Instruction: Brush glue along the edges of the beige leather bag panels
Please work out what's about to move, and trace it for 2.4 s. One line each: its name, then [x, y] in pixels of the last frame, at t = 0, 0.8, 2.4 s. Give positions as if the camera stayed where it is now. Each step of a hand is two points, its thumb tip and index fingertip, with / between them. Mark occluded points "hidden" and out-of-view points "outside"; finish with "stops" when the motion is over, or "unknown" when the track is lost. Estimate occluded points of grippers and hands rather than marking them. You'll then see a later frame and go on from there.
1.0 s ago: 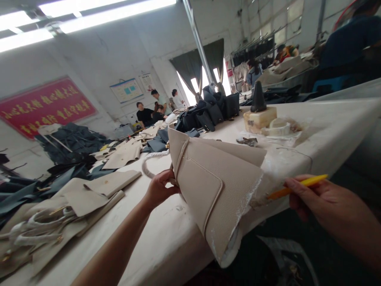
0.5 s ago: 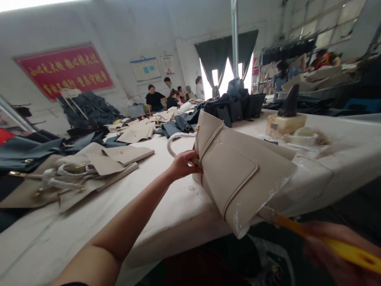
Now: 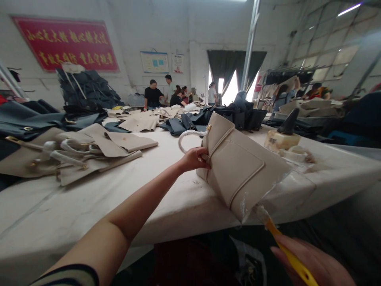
yellow-handled glue brush: hidden [285, 226] [301, 237]

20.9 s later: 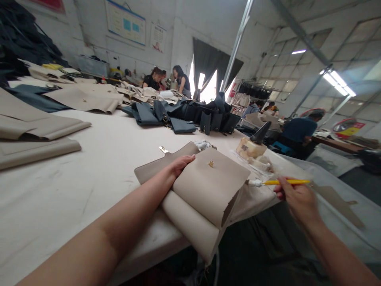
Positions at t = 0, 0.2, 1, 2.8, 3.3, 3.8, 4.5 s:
yellow-handled glue brush: [280, 183] [272, 178] [269, 183] hidden [261, 227] [274, 202] [273, 191]
right hand: [276, 175]/[276, 183] [267, 170]/[267, 180] [266, 174]/[269, 187] unknown

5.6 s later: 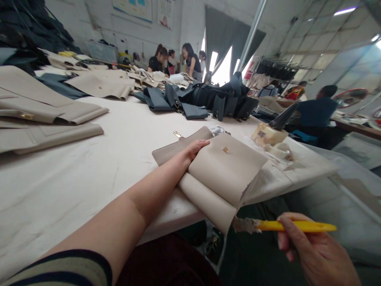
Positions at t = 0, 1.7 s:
yellow-handled glue brush: [285, 226] [288, 186]
right hand: [279, 214]/[275, 229] [288, 177]/[286, 193]

